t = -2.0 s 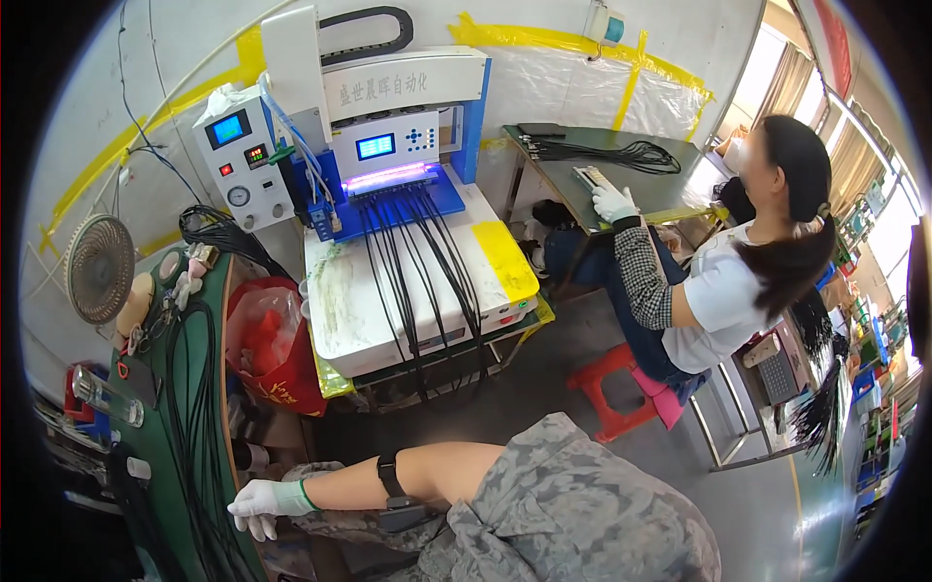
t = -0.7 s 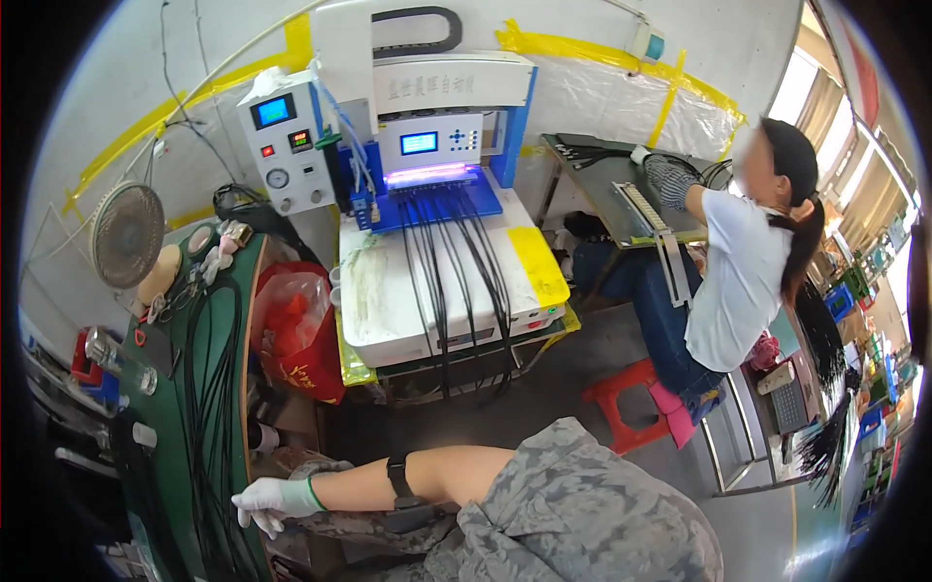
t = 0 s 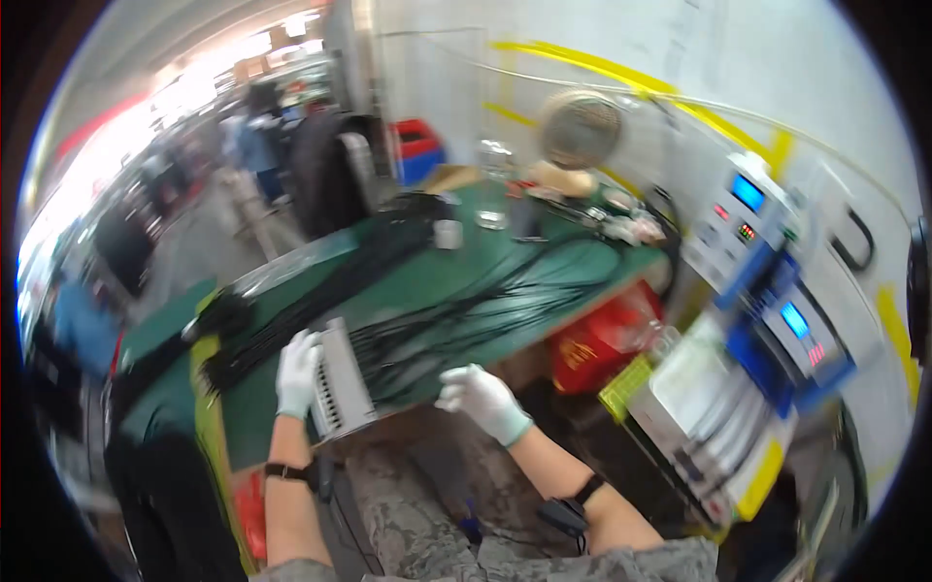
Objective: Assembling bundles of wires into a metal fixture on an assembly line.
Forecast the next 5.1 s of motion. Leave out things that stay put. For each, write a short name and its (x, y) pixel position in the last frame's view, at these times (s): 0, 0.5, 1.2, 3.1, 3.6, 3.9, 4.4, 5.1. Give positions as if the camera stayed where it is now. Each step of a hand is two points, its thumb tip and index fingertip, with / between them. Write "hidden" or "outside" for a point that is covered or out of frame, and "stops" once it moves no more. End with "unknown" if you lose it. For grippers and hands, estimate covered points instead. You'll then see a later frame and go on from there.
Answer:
hinged metal cable fixture: (770, 357) (770, 357) (770, 357) (770, 357) (770, 357) (741, 412) (734, 415) (585, 452)
hinged metal cable fixture: (341, 378) (340, 382) (340, 382) (342, 378) (333, 386) (323, 376) (317, 375) (325, 378)
bundle of black cables: (721, 434) (721, 434) (721, 434) (721, 434) (702, 458) (692, 470) (672, 479) hidden
left hand: (314, 352)/(314, 338) (319, 353)/(314, 339) (319, 353)/(314, 339) (318, 349)/(314, 336) (305, 356)/(305, 344) (298, 343)/(300, 331) (292, 345)/(293, 333) (537, 479)/(543, 426)
right hand: (474, 369)/(443, 379) (458, 365)/(427, 383) (454, 361)/(426, 378) (458, 359)/(434, 372) (563, 366)/(539, 364) (775, 412)/(772, 414) (766, 421)/(764, 438) (644, 454)/(662, 438)

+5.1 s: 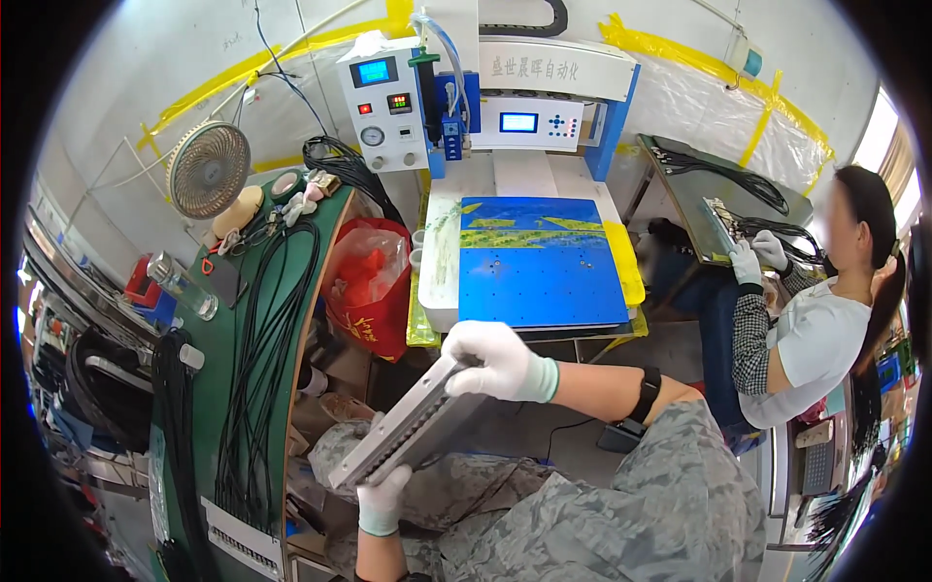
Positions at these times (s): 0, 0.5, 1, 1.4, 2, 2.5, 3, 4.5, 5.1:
hinged metal cable fixture: (408, 422) (403, 456) (340, 475) (271, 536) (276, 527) (245, 513) (230, 497) stops
hinged metal cable fixture: (242, 541) (242, 541) (242, 541) (242, 541) (231, 514) (152, 196) (619, 115) (547, 240) (544, 237)
bundle of black cables: hidden hidden (401, 471) (325, 515) (329, 511) (315, 505) (333, 470) (351, 462) (353, 459)
bundle of black cables: (262, 364) (262, 364) (262, 364) (262, 364) (259, 434) (262, 295) (606, 267) (545, 329) (513, 338)
left hand: (407, 470)/(374, 425) (397, 506)/(371, 478) (353, 523)/(324, 498) (304, 552)/(290, 536) (308, 546)/(294, 529) (253, 547)/(242, 527) (227, 532)/(228, 516) (232, 545)/(231, 530) (232, 545)/(232, 531)
right hand: (446, 384)/(452, 353) (515, 259)/(553, 230) (396, 324)/(385, 299) (224, 489)/(199, 468) (220, 534)/(204, 499) (227, 73)/(249, 26) (639, 159)/(634, 120) (575, 228)/(598, 231) (627, 312)/(625, 266)

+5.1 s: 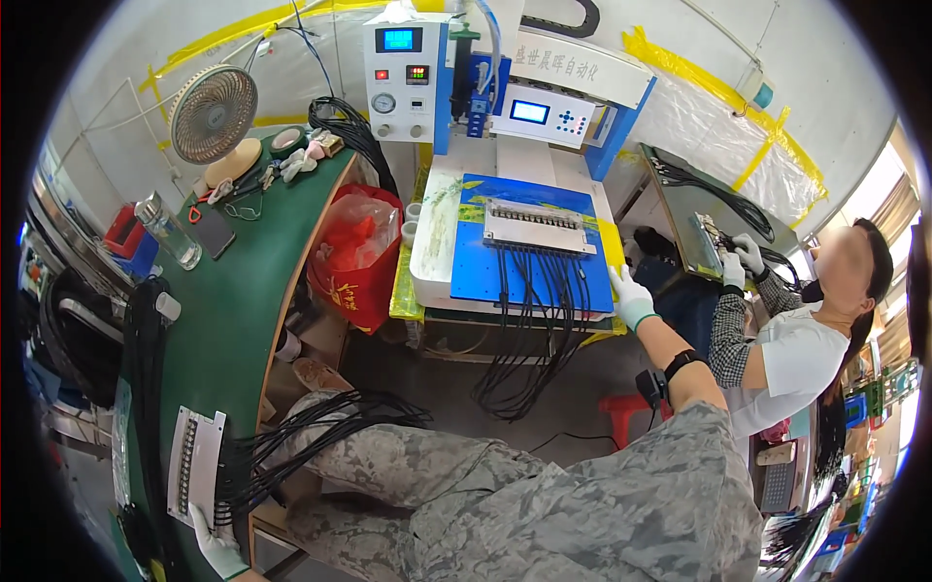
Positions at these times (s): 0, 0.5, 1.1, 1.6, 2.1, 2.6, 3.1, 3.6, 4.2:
hinged metal cable fixture: (195, 466) (205, 460) (221, 450) (201, 472) (218, 514) (221, 507) (221, 516) (216, 527) (216, 527)
bundle of black cables: (320, 429) (290, 442) (281, 440) (264, 475) (293, 413) (267, 449) (253, 439) (289, 425) (284, 513)
left hand: (193, 512)/(193, 497) (219, 505)/(192, 493) (246, 489)/(211, 506) (231, 509)/(195, 516) outside (260, 513)/(209, 502) (252, 511)/(210, 502) (302, 505)/(236, 480) (203, 558)/(223, 543)
right hand: (607, 310)/(610, 265) (465, 221)/(461, 214) (228, 397)/(245, 384) (173, 425)/(182, 423) (315, 368)/(320, 370) (287, 466)/(276, 461) (271, 443)/(288, 461) (338, 465)/(350, 471) (353, 451)/(335, 444)

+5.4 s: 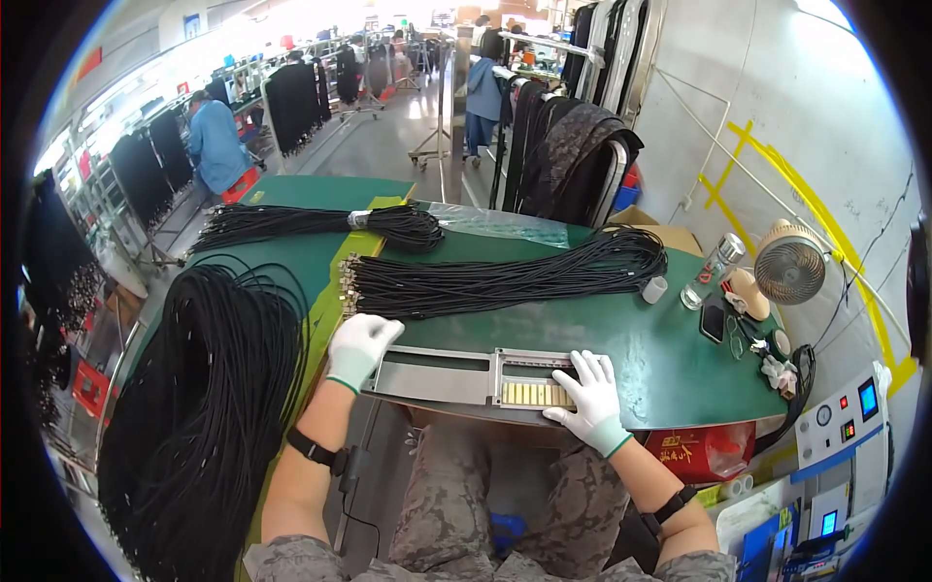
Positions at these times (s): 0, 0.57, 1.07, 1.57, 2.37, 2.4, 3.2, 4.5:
bundle of black cables: hidden hidden hidden (191, 315) (201, 338) (201, 338) (203, 339) (184, 352)
left hand: (398, 328)/(388, 334) (406, 427)/(401, 413) (216, 328)/(184, 310) (207, 305)/(186, 296) (184, 305)/(193, 302) (185, 305)/(194, 301) (199, 304)/(197, 301) (194, 312)/(188, 314)
right hand: (546, 412)/(559, 373) (548, 364)/(557, 335) (561, 350)/(565, 332) (565, 347)/(566, 332) (569, 345)/(568, 335) stops

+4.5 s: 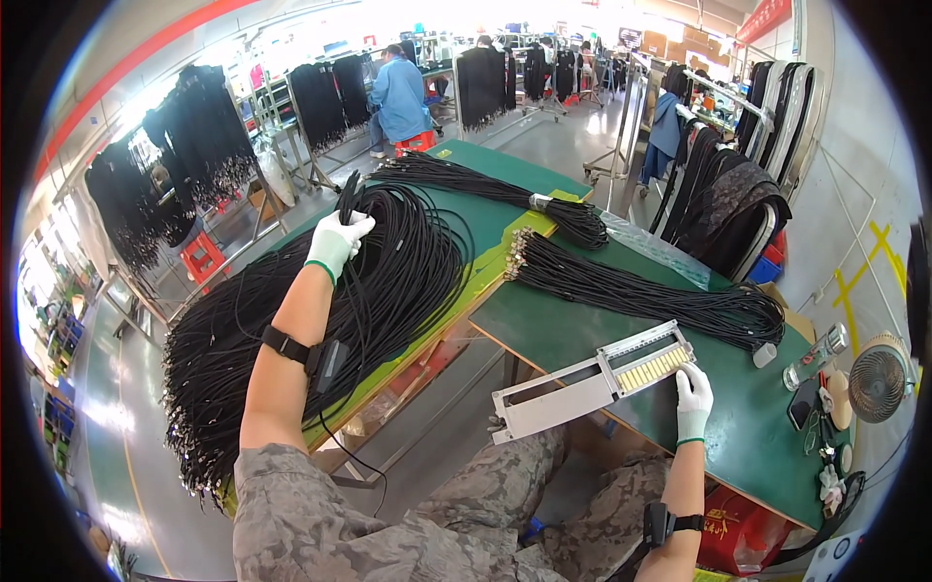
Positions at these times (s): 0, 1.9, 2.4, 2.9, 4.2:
bundle of black cables: (347, 247) (425, 159) (632, 281) (682, 346) (759, 447)
left hand: (372, 220)/(363, 220) (235, 266)/(233, 247) (338, 153)/(361, 118) unknown
right hand: (680, 375)/(681, 368) (623, 27)/(606, 37) (727, 300)/(725, 281) (778, 431)/(770, 429) (708, 443)/(740, 427)

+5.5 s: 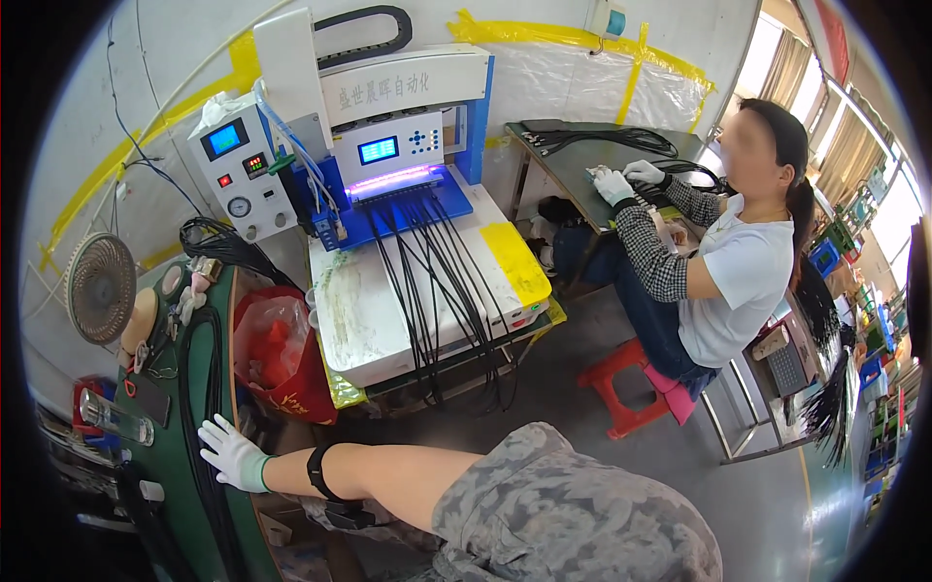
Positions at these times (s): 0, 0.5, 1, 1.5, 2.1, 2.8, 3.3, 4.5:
bundle of black cables: (204, 436) (213, 509) (227, 507) (220, 494) (217, 494) (218, 514) stops
right hand: (220, 483)/(203, 452) (224, 497)/(208, 469) (229, 454)/(204, 423) (227, 450)/(203, 419) (216, 440)/(195, 415) (246, 547)/(205, 532) (255, 569)/(221, 572) (251, 563)/(240, 566)

